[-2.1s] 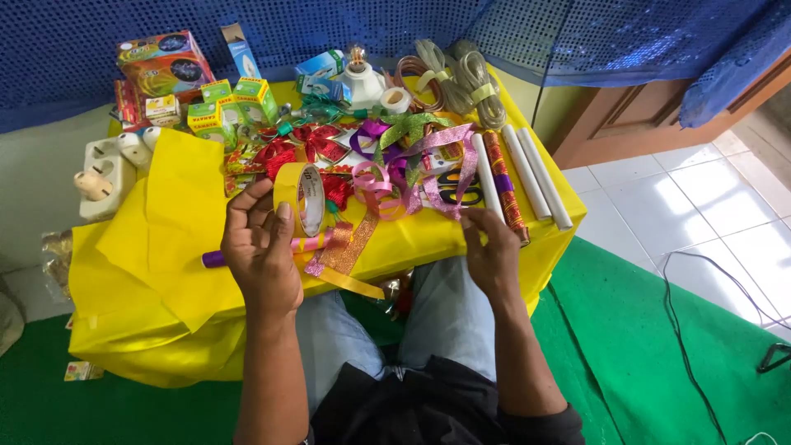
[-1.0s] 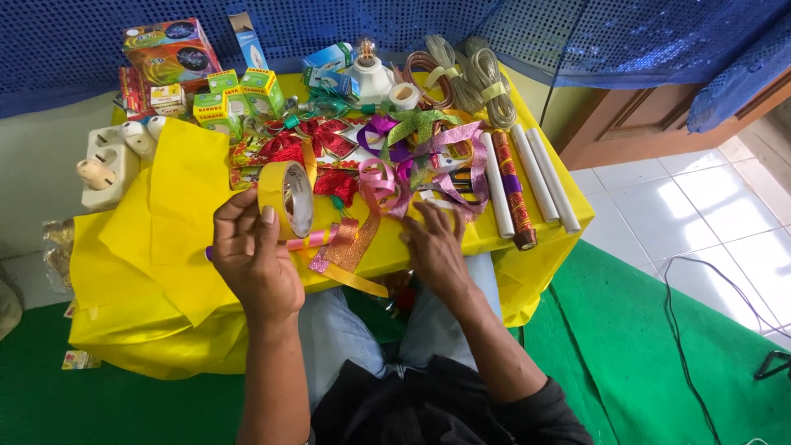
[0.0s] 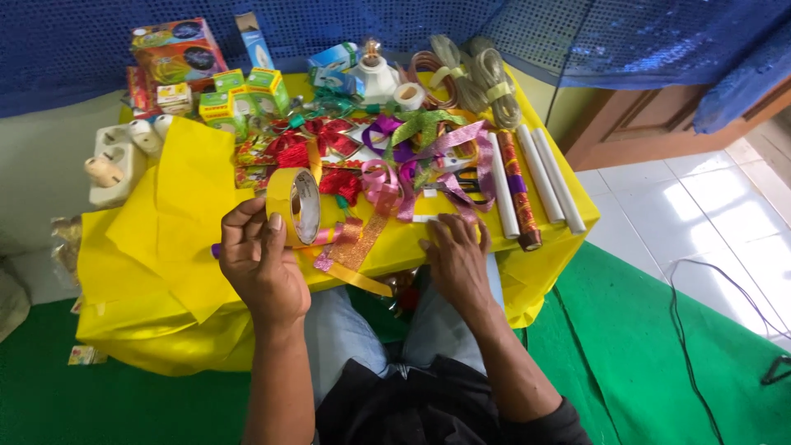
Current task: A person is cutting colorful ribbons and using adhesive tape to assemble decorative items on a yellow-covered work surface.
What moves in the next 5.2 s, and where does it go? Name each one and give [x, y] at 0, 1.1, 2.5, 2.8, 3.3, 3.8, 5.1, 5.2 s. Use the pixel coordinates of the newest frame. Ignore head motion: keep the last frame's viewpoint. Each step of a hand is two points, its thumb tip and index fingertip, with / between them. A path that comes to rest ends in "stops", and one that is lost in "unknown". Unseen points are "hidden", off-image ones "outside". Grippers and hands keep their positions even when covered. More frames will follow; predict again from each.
yellow tape roll: [293, 206] [251, 215] [280, 220] [283, 222] [278, 223] [292, 222] [356, 247] [356, 247]
bunch of pink and green ribbons: [415, 161] [415, 161] [412, 158] [406, 154] [391, 163] [393, 169] stops
pink glitter ribbon: [468, 138] [468, 138] [468, 138] [453, 140] [461, 150] stops
left hand: [274, 221]/[257, 207] [228, 229]/[210, 218] [260, 233]/[245, 223] [263, 234]/[248, 223] [259, 238]/[243, 225] [274, 235]/[259, 223] [342, 257]/[334, 240] [343, 258]/[335, 240]
right hand: [427, 242]/[426, 227] [440, 231]/[445, 210] [394, 214]/[406, 178] [392, 189]/[388, 176] [365, 213]/[353, 198] [453, 225]/[449, 219] [450, 225]/[450, 205] [451, 225]/[450, 206]

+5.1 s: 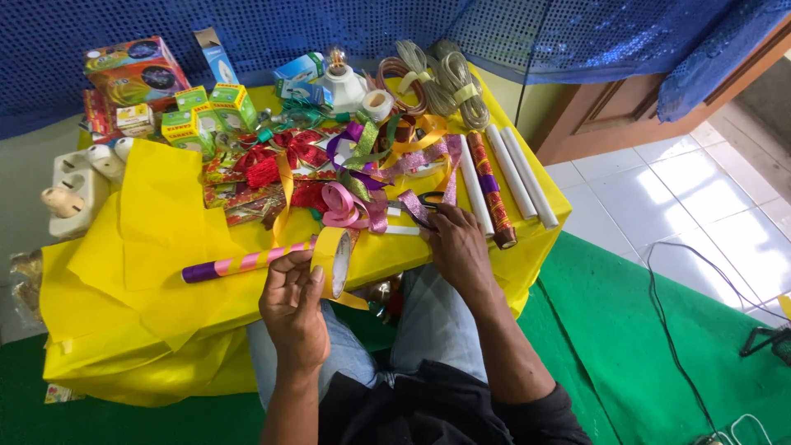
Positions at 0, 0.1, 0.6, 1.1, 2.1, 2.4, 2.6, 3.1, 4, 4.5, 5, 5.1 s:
yellow tape roll: [331, 261] [331, 261] [329, 263] [321, 262] [293, 263] [299, 265] [296, 264] [302, 266] [306, 266] [308, 267] [289, 265] [280, 263]
left hand: [317, 273]/[308, 256] [318, 274]/[309, 256] [314, 275]/[304, 257] [306, 274]/[296, 256] [276, 277]/[263, 260] [283, 277]/[270, 260] [282, 278]/[269, 259] [287, 279]/[273, 260] [292, 281]/[281, 261] [295, 280]/[283, 261] [271, 281]/[259, 262] [262, 280]/[249, 264]
right hand: [427, 230]/[426, 210] [428, 230]/[426, 211] [437, 178]/[436, 177] [445, 96]/[433, 94] [421, 210]/[418, 192] [414, 202]/[416, 189] [412, 202]/[418, 195] [404, 177]/[405, 154] [452, 164]/[445, 136] [449, 128]/[443, 129] [446, 146]/[457, 123] [442, 153]/[450, 124]

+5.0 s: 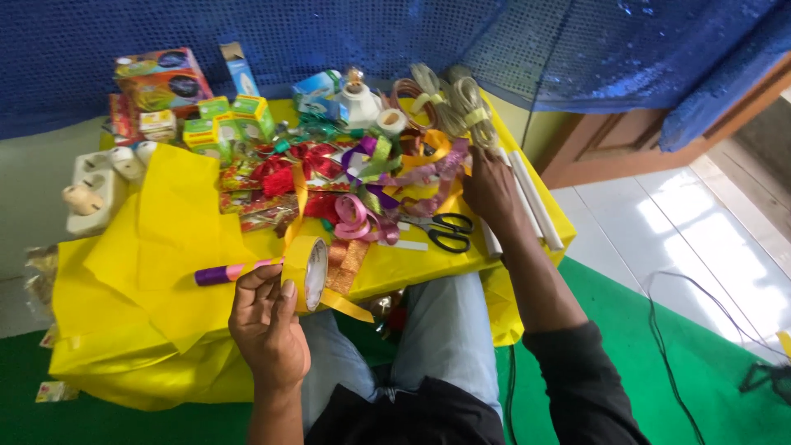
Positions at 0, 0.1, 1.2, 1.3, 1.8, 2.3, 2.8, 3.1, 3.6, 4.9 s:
yellow tape roll: [304, 273] [296, 271] [279, 275] [281, 276] [266, 280] [367, 235] [427, 241] [426, 233] [439, 214] [430, 220]
bunch of pink and green ribbons: [381, 188] [381, 188] [441, 170] [436, 171] [450, 175] stops
yellow satin ribbon: [300, 192] [300, 192] [300, 192] [300, 192] [300, 192] [300, 192] [300, 192] [300, 192] [300, 192] [299, 171]
left hand: [287, 288]/[276, 269] [278, 286]/[266, 270] [262, 295]/[249, 281] [265, 294]/[250, 280] [249, 300]/[237, 288] [365, 264]/[351, 250] [427, 268]/[414, 246] [427, 264]/[415, 241] [239, 268]/[237, 259] [306, 209]/[318, 194]
right hand: [458, 166]/[470, 144] [454, 172]/[463, 146] [483, 161]/[466, 134] [465, 159]/[454, 137] [370, 219]/[367, 209] [393, 247]/[388, 236] [425, 274]/[426, 243] [421, 260]/[420, 243] [424, 240]/[430, 236] [419, 246]/[430, 236]

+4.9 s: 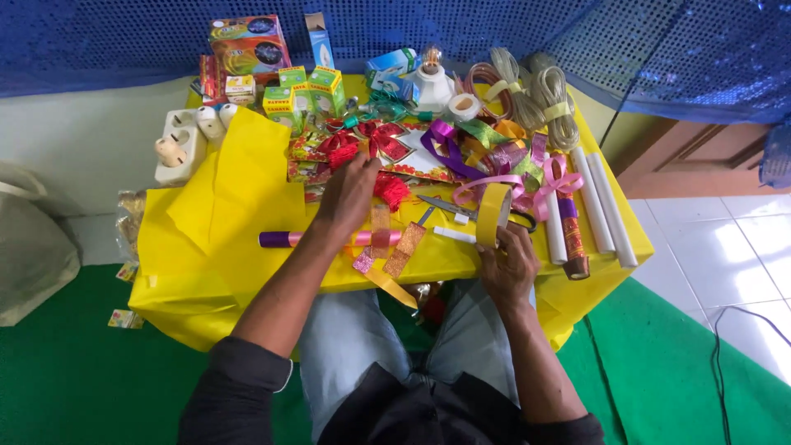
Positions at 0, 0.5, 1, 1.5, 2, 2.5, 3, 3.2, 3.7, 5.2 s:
yellow satin ribbon: [365, 148] hidden hidden hidden hidden hidden [324, 188] [342, 195] [380, 185] [377, 187]
left hand: [366, 187]/[379, 173] [374, 180]/[384, 170] [403, 166]/[408, 156] [408, 144]/[391, 140] [381, 161]/[369, 164] [365, 179]/[365, 178] [323, 170]/[320, 165] [349, 206]/[347, 201] [373, 203]/[372, 190] [479, 220]/[480, 208]

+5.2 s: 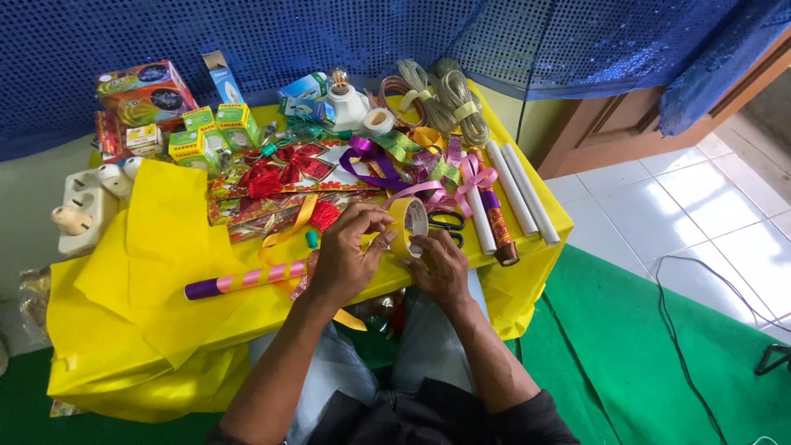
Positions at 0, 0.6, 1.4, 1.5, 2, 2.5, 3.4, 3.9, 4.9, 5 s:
yellow tape roll: [408, 227] [412, 233] [398, 225] [397, 228] [353, 237] [344, 253] [361, 269] [360, 270] [368, 256] [373, 256]
bunch of pink and green ribbons: [442, 172] [442, 172] [442, 172] [442, 172] [442, 172] [424, 161] [421, 109] [403, 154] stops
left hand: [394, 232]/[394, 220] [401, 239]/[400, 240] [389, 253]/[345, 212] [389, 256]/[347, 216] [344, 264]/[298, 234] [338, 280]/[303, 254] [360, 289]/[342, 270] [360, 289]/[344, 271] [376, 281]/[351, 261] [380, 281]/[354, 260]
right hand: [406, 253]/[410, 239] [406, 256]/[410, 246] [414, 252]/[415, 230] [417, 252]/[416, 233] [441, 212]/[442, 208] [430, 183]/[417, 180] [439, 81]/[438, 74] [439, 139]/[409, 122] [376, 300]/[369, 292] [376, 295]/[371, 290]

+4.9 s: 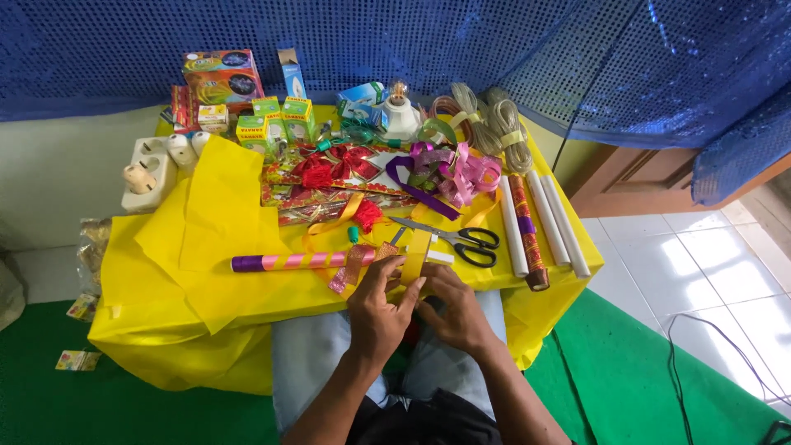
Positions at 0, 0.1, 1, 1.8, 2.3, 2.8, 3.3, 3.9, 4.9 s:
yellow tape roll: [417, 256] [421, 257] [443, 236] [440, 238] stops
left hand: [423, 280]/[403, 257] [427, 281]/[407, 257] [365, 265]/[368, 257] [342, 260]/[338, 254] [345, 259]/[341, 254] [344, 261]/[341, 257] [314, 218]/[310, 207] [317, 195]/[322, 187] [293, 169]/[299, 160]
right hand: [416, 300]/[411, 291] [416, 295]/[412, 290] [427, 263]/[432, 265] [428, 265]/[429, 263] [428, 263]/[431, 265] [429, 267]/[433, 273] [423, 267]/[424, 264] stops

